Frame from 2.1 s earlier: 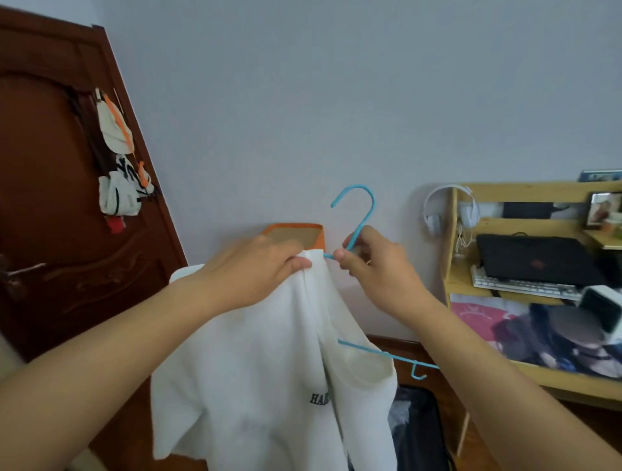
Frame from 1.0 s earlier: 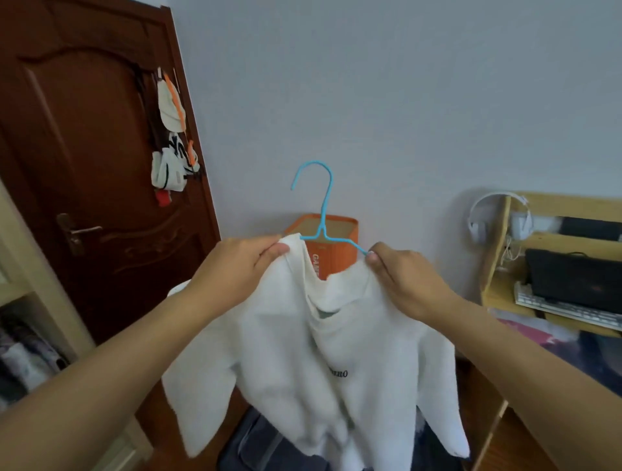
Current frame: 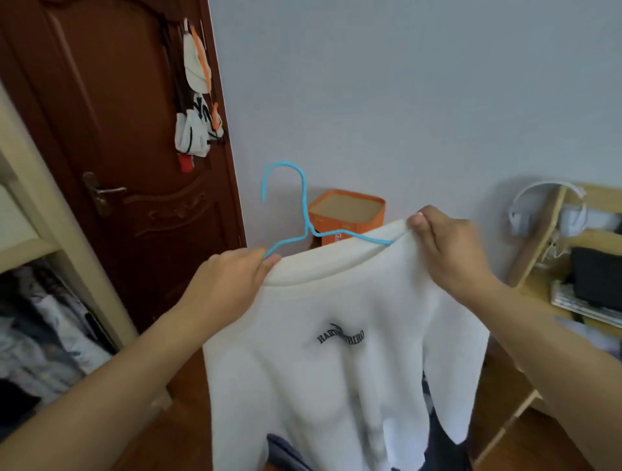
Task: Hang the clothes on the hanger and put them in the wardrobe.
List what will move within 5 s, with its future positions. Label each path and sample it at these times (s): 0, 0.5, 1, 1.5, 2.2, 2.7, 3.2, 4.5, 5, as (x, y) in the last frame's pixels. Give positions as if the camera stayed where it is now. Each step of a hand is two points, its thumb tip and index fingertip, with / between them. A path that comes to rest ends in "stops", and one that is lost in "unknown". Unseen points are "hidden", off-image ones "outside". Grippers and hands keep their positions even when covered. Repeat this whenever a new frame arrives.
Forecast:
white printed sweatshirt: (335, 364) (186, 308) (38, 270) outside outside outside outside outside outside
light blue wire hanger: (309, 235) (150, 172) (15, 138) outside outside outside outside outside hidden
left hand: (279, 258)/(265, 269) (120, 182)/(122, 178) outside outside outside outside outside outside outside
right hand: (416, 213)/(419, 233) (301, 235)/(302, 239) (69, 136)/(83, 164) outside outside outside outside outside outside

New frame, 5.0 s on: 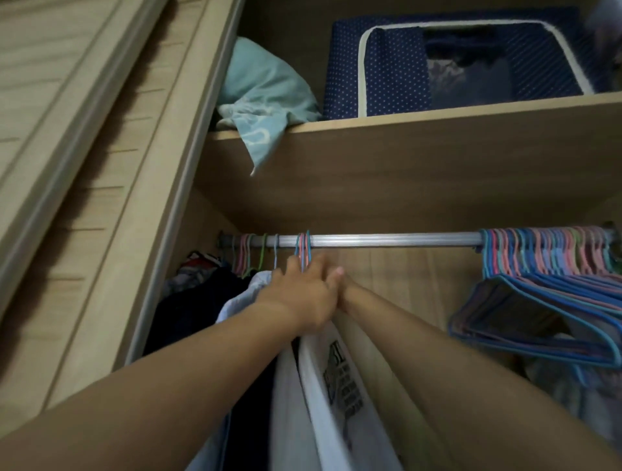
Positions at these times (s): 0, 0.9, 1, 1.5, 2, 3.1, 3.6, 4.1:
white printed sweatshirt: (345, 403) (334, 422) (320, 419) outside hidden hidden hidden hidden
light blue wire hanger: (308, 260) (306, 285) (306, 285) (306, 285) hidden hidden hidden hidden
light blue wire hanger: hidden (427, 253) (426, 264) (493, 415) hidden hidden hidden hidden
beige hoodie: (290, 408) (241, 428) (225, 459) outside hidden hidden hidden hidden
left hand: (343, 267)/(326, 255) (289, 324)/(285, 307) (266, 330)/(263, 309) outside/(349, 412) unknown
right hand: (324, 278)/(310, 278) (483, 267)/(471, 264) (478, 271)/(465, 268) outside unknown

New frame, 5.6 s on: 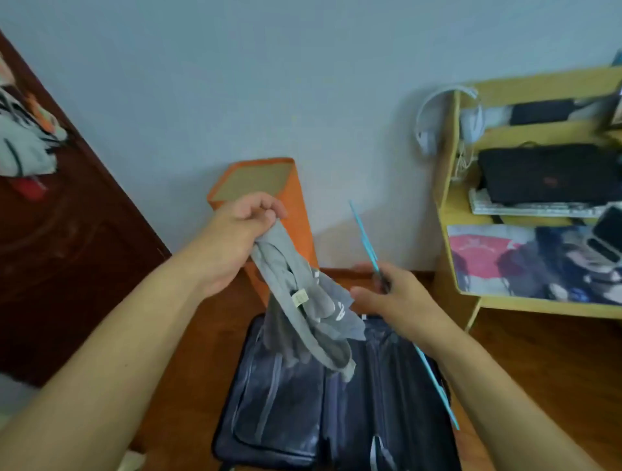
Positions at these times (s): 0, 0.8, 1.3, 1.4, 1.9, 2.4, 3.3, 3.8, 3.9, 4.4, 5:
light blue wire hanger: (381, 282) (298, 246) (366, 245) (405, 245) (465, 265) (367, 341) (406, 330) (497, 295) (446, 315) (322, 365) (315, 334)
grey TRUESELF shirt: (306, 306) (286, 404) (331, 381) (341, 376) (309, 455) outside (306, 429) (338, 429) (326, 455) outside (281, 452)
left hand: (277, 217)/(288, 221) (271, 384)/(278, 386) (262, 389)/(269, 393) (246, 389)/(261, 372) (270, 369)/(277, 342) (219, 351)/(263, 322) (118, 326)/(175, 281) (149, 335)/(195, 276) (179, 329)/(226, 262) (42, 309)/(149, 253) (4, 313)/(76, 273)
right hand: (350, 290)/(351, 270) (261, 243)/(268, 243) (332, 246)/(350, 251) (372, 245)/(392, 256) (451, 254)/(446, 237) (357, 321)/(351, 320) (393, 321)/(388, 346) (479, 269)/(478, 286) (436, 295)/(418, 291) (313, 353)/(305, 350) (291, 336)/(312, 365)

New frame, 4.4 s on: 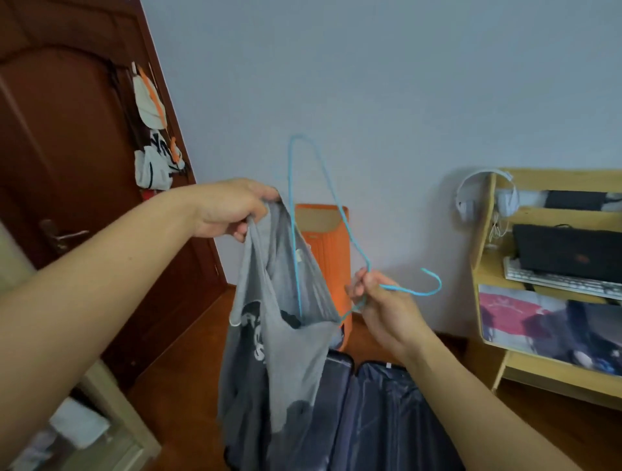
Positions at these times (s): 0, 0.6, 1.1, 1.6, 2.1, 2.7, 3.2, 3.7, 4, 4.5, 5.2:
light blue wire hanger: (367, 286) (361, 289) (401, 215) (345, 211) (273, 215) (184, 212) (166, 211) (195, 202) (217, 180) (200, 186) (189, 184)
grey TRUESELF shirt: (277, 345) (327, 358) (371, 360) (339, 353) (267, 332) (167, 318) (154, 318) (182, 309) (192, 292) (201, 285) (201, 295)
left hand: (257, 224)/(293, 216) (222, 232)/(243, 227) (329, 224)/(334, 213) (278, 234)/(276, 235) (206, 238)/(217, 233) (144, 223)/(145, 233) (110, 239)/(108, 248) (138, 224)/(133, 232) (103, 244)/(105, 236) (115, 218)/(118, 223) (127, 213)/(123, 221)
right hand: (365, 274)/(358, 280) (345, 291)/(357, 305) (378, 220)/(382, 233) (401, 237)/(406, 258) (305, 223)/(319, 243) (247, 236)/(261, 251) (205, 213)/(210, 226) (217, 219)/(227, 216) (231, 184)/(244, 194) (223, 184)/(237, 193) (238, 192)/(250, 204)

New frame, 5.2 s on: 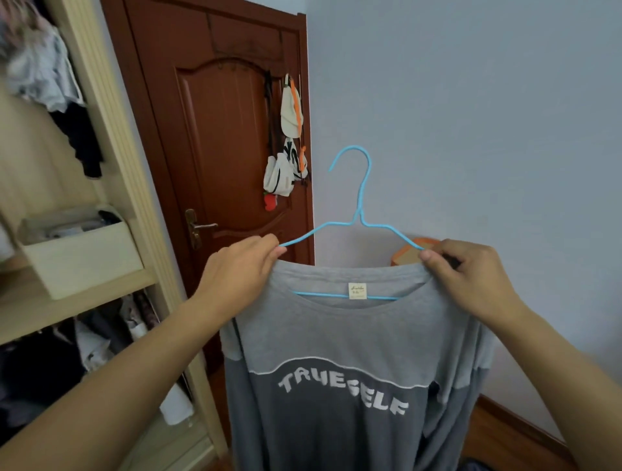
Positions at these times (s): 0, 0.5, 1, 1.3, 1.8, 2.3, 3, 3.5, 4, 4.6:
light blue wire hanger: (359, 223) (299, 162) (238, 167) (190, 171) (30, 119) outside outside outside outside outside
grey TRUESELF shirt: (350, 384) (316, 341) (260, 322) (193, 325) (98, 274) outside outside outside outside outside
left hand: (281, 247)/(273, 253) (250, 182)/(250, 189) (161, 204)/(167, 214) (73, 198)/(79, 219) outside outside outside outside outside outside
right hand: (425, 248)/(429, 263) (402, 197)/(400, 207) (249, 167)/(246, 181) (209, 179)/(207, 193) (46, 57)/(52, 112) outside outside outside outside outside

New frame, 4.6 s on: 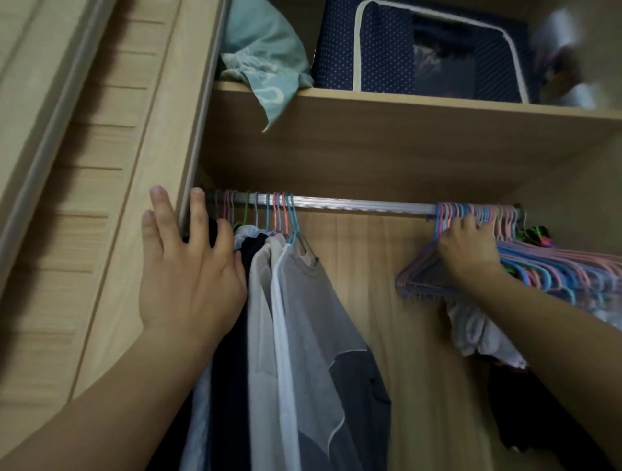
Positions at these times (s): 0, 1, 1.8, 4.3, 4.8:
darker blue wire hanger: (437, 241) (416, 217) (433, 254) hidden hidden
left hand: (229, 251)/(211, 221) (225, 256)/(202, 248) (307, 395)/(309, 348) unknown
right hand: (451, 240)/(452, 234) (448, 222)/(443, 221) (486, 304)/(486, 288) unknown

